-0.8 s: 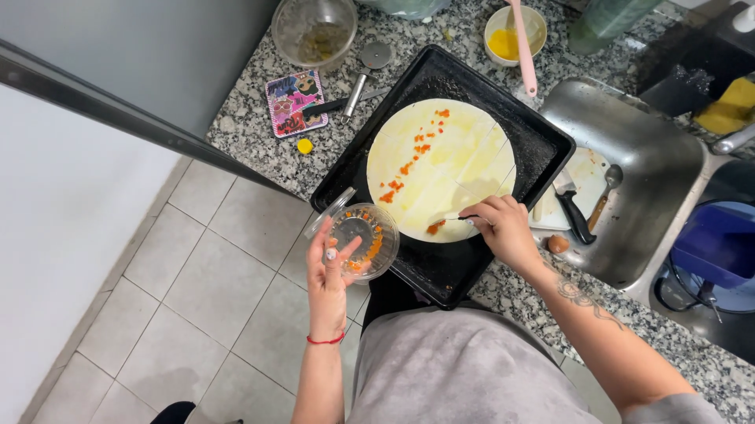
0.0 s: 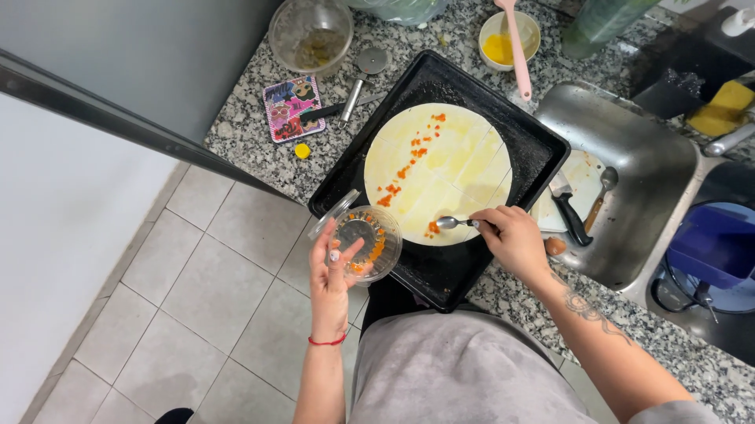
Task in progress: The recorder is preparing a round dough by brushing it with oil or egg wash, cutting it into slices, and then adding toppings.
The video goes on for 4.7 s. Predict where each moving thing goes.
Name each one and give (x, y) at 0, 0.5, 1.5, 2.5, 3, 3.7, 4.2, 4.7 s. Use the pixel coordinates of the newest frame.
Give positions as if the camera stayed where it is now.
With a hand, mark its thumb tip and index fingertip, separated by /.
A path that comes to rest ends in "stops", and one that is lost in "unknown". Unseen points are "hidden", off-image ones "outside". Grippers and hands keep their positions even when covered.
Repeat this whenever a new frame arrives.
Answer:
clear plastic container with hinged lid: (363, 241) (366, 242) (367, 240) (414, 223) (423, 209) (431, 207) (428, 206) (433, 198)
black-handled metal spoon: (465, 223) (465, 222) (452, 227) (446, 204) (459, 220) (463, 215) (465, 198) (462, 202)
left hand: (334, 250)/(332, 224) (336, 250)/(335, 224) (337, 247)/(337, 220) (390, 226)/(394, 197) (400, 212)/(401, 180) (422, 217)/(415, 183) (431, 220)/(421, 186) (432, 212)/(428, 180)
right hand: (481, 225)/(475, 218) (481, 220)/(476, 214) (466, 225)/(462, 220) (455, 224)/(433, 208) (476, 241)/(458, 215) (486, 238)/(463, 209) (478, 224)/(459, 195) (475, 213)/(463, 200)

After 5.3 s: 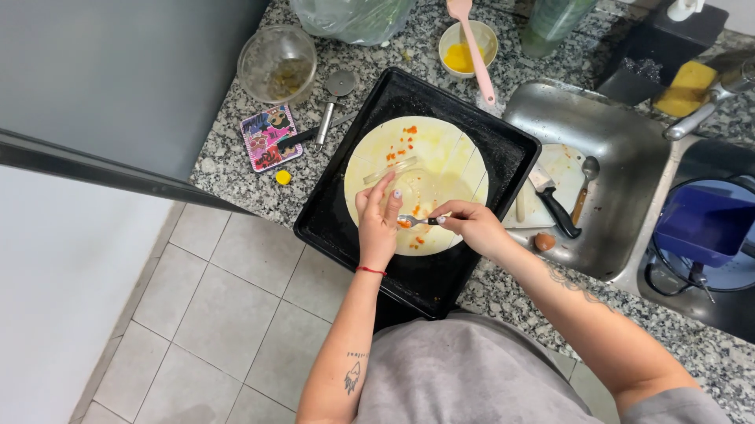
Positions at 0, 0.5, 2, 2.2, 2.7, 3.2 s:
clear plastic container with hinged lid: (407, 194) (360, 222) (366, 227) (396, 218) (415, 224) (412, 233)
black-handled metal spoon: (427, 221) (458, 209) (462, 229) (473, 243) (476, 278) (438, 261)
left hand: (398, 194)/(392, 175) (339, 225)/(334, 201) (351, 240)/(349, 211) (394, 239)/(394, 208) (406, 269)/(410, 237) (401, 282)/(409, 250)
right hand: (442, 222)/(433, 217) (476, 213)/(464, 204) (474, 243)/(471, 229) (484, 261)/(484, 248) (484, 296)/(485, 284) (444, 277)/(440, 264)

